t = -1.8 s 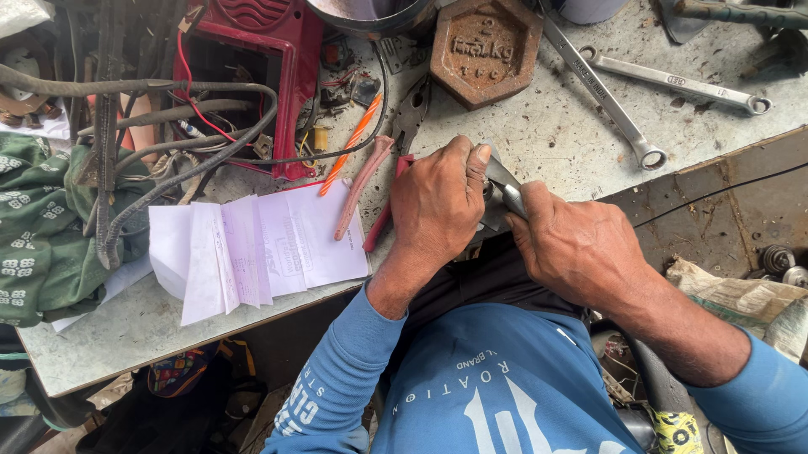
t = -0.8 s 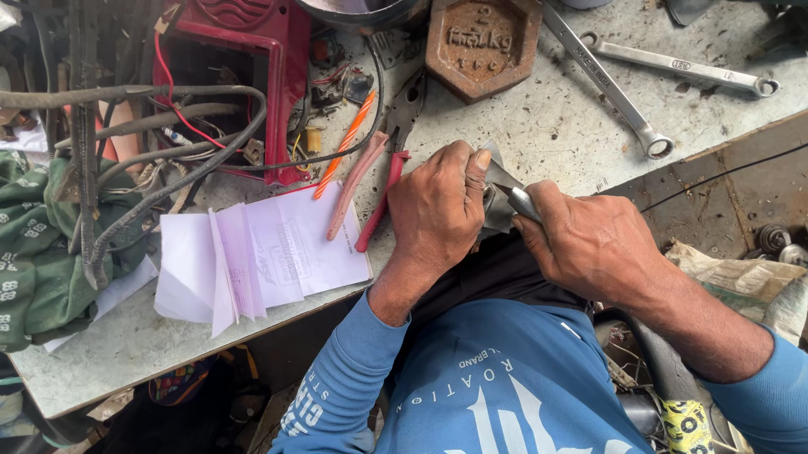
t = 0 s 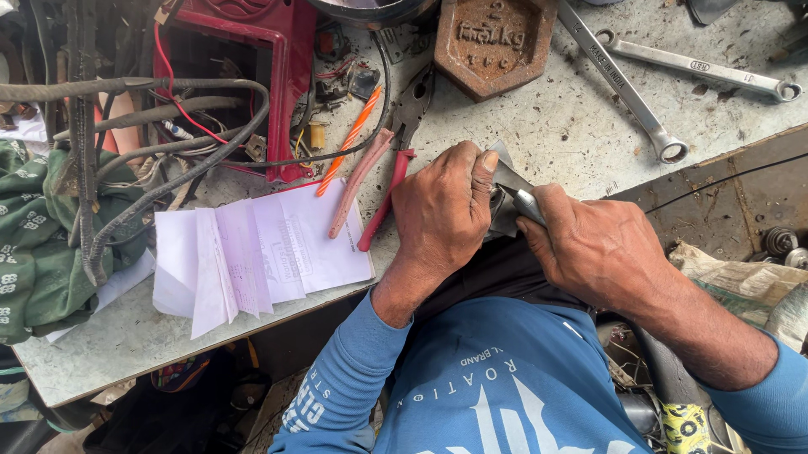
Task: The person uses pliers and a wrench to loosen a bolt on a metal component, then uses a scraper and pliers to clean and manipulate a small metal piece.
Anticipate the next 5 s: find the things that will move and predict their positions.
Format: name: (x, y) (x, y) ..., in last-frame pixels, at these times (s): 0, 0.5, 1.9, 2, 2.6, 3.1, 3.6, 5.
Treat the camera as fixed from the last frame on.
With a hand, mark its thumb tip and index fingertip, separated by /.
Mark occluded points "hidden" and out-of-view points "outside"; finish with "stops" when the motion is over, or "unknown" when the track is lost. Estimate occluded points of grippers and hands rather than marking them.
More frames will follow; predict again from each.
silver utility knife: (529, 207) (524, 212) (624, 117) stops
metal component with grey rubber diaphragm and round washer: (497, 194) (495, 197) (491, 178) (492, 177) (502, 177) (499, 212) (505, 195) hidden
left hand: (496, 154)/(477, 170) (496, 158)/(478, 174) (509, 178)/(487, 167) (518, 214)/(490, 156) (519, 204)/(514, 160) (516, 236)/(514, 204) (493, 220)/(490, 184) (558, 145)/(572, 109)
right hand: (524, 230)/(549, 213) (521, 232)/(550, 220) (520, 189)/(529, 170) (530, 179)/(540, 167) (511, 188)/(517, 178) (555, 189)/(544, 176) (529, 198)/(523, 174) unknown

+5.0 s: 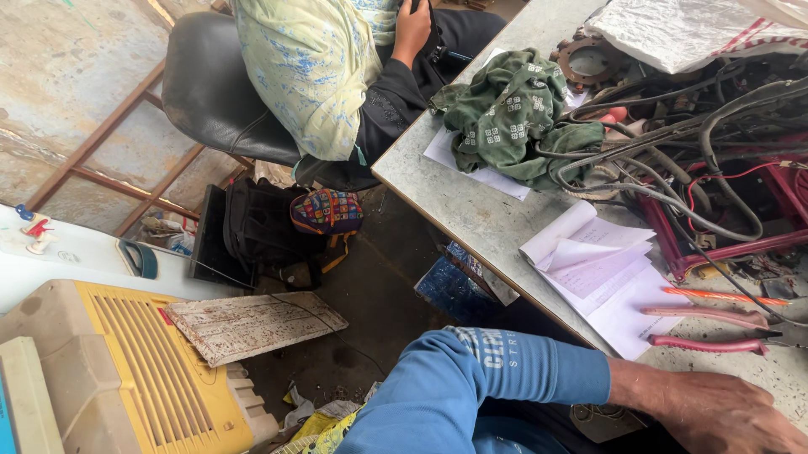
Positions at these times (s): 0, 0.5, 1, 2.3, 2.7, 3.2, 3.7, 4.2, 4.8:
metal component with grey rubber diaphragm and round washer: hidden hidden hidden outside outside outside (695, 426) (677, 405) (701, 401)
left hand: outside outside outside outside (768, 453)/(700, 450) outside/(742, 431) (701, 433)/(664, 418) (664, 394)/(645, 397) (674, 395)/(662, 366)

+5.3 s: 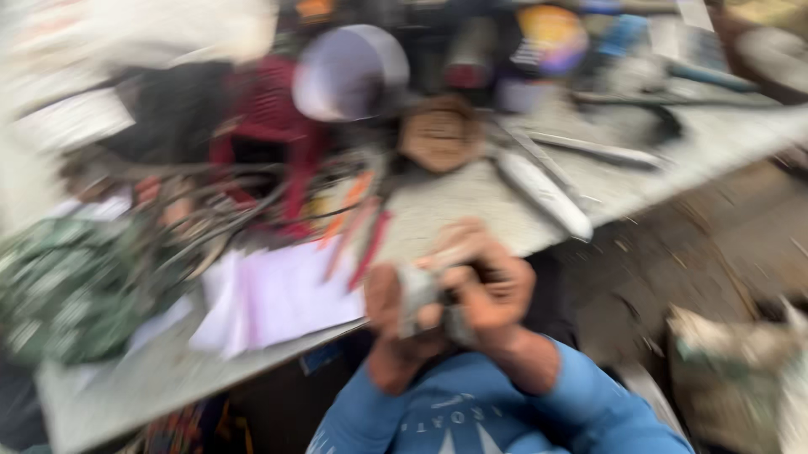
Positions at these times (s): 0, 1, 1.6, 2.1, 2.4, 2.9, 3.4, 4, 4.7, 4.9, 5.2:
silver utility knife: (543, 193) (543, 193) (543, 193) (543, 193) (543, 193) (543, 193) (543, 193) (543, 193) (520, 178) (532, 175) (531, 182)
metal component with grey rubber diaphragm and round washer: (423, 296) (413, 283) (417, 232) (425, 246) (430, 253) (437, 275) (443, 287) (431, 261) (415, 244) (430, 242) (430, 236)
grey rubber sheet offcut: hidden (421, 308) (432, 263) (443, 283) (451, 292) (470, 311) (481, 320) (451, 311) (437, 266) (448, 270) hidden
left hand: (421, 314)/(414, 280) (380, 297)/(423, 267) (412, 244)/(415, 230) (423, 257)/(425, 233) (434, 261)/(430, 243) (447, 292)/(454, 280) (447, 313)/(450, 306) (426, 277)/(439, 257) (423, 244)/(400, 209) (433, 247)/(420, 211) (437, 232)/(411, 206)
right hand: (447, 268)/(440, 267) (430, 255)/(429, 242) (441, 251)/(459, 225) (457, 246)/(465, 239) (449, 246)/(452, 236) (459, 257)/(464, 259) (455, 277)/(468, 270) (467, 267)/(470, 255) (508, 205)/(519, 176) (523, 201)/(537, 165) (527, 206)/(551, 167)

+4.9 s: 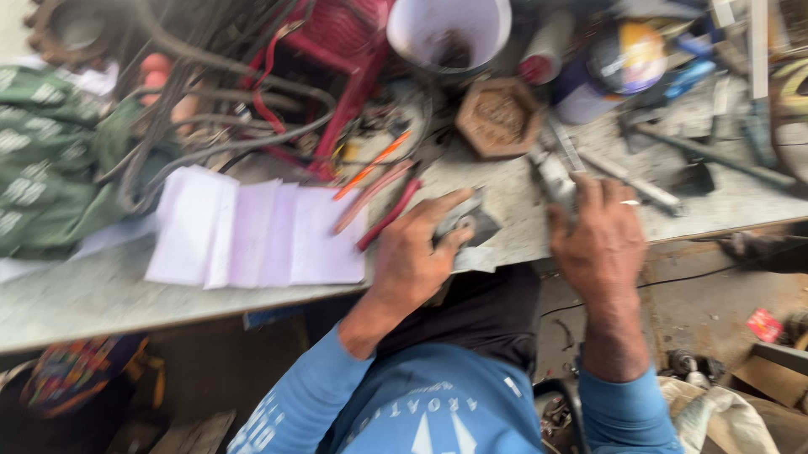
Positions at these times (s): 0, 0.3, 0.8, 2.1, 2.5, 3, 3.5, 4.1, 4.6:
silver utility knife: (559, 184) (576, 188) (530, 252) (509, 253) (519, 250) (576, 254) (611, 239) (518, 232) (485, 223)
metal component with grey rubber diaphragm and round washer: (465, 224) (461, 219) (435, 228) (419, 222) (433, 229) (469, 247) (509, 267) (450, 208) (452, 208)
grey rubber sheet offcut: (476, 257) hidden hidden (448, 232) (483, 234) (535, 229) (569, 211) (499, 201) (499, 201)
left hand: (467, 231)/(463, 191) (470, 217)/(448, 184) (437, 227)/(430, 197) (442, 202)/(419, 178) (461, 214)/(440, 186) unknown
right hand: (552, 206)/(577, 175) (560, 211)/(596, 179) (524, 242)/(523, 217) (469, 260)/(492, 237) (472, 260)/(506, 238) (518, 248)/(564, 240) (561, 236)/(611, 217) (503, 243)/(512, 229) (476, 233)/(499, 222)

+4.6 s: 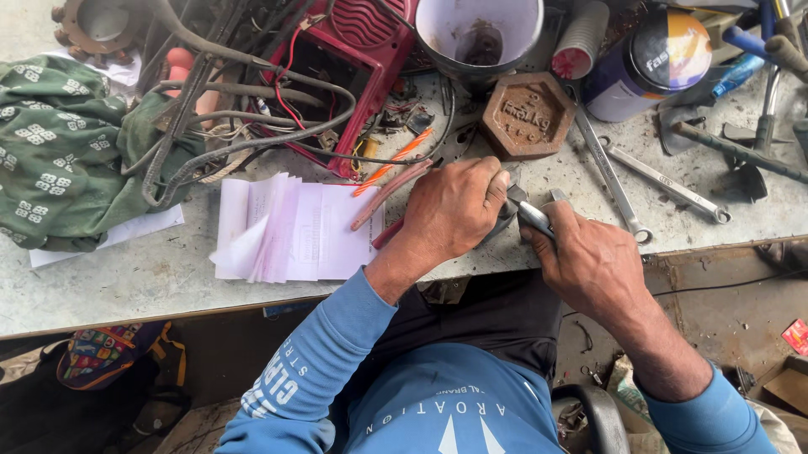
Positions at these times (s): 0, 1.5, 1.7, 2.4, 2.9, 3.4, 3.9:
right hand: (525, 229)/(551, 219) (529, 240)/(557, 229) (532, 246)/(560, 233) (522, 239)/(551, 235) (519, 240)/(553, 235) (525, 248)/(555, 240) (529, 254)/(555, 242)

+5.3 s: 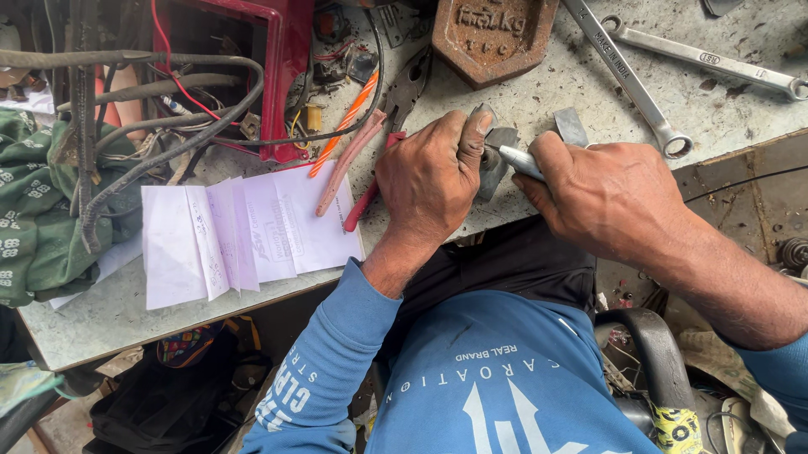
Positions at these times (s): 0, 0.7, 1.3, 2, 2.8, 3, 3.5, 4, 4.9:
silver utility knife: (521, 161) (519, 169) (571, 113) (602, 127) stops
metal component with grey rubber diaphragm and round washer: (491, 158) (485, 158) (488, 164) (482, 164) (482, 188) (460, 161) (475, 130) (344, 63) (467, 183)
grey rubber sheet offcut: (571, 127) (571, 127) (571, 127) (487, 201) (511, 275) (515, 282) (484, 268) (501, 275) (627, 87)
left hand: (487, 117)/(468, 137) (478, 119)/(462, 138) (481, 123)/(470, 137) (466, 132)/(457, 159) (488, 174)/(457, 170) (482, 182)/(477, 154) (445, 41)/(478, 113) (239, 7)/(347, 43) (461, 216)/(451, 172)
right hand: (520, 184)/(558, 173) (537, 196)/(565, 179) (577, 123)/(606, 97) (516, 156)/(505, 147) (514, 207)/(506, 171) (508, 202)/(482, 175) (499, 184)/(502, 185) (553, 191)/(541, 199) (451, 216)/(455, 137)

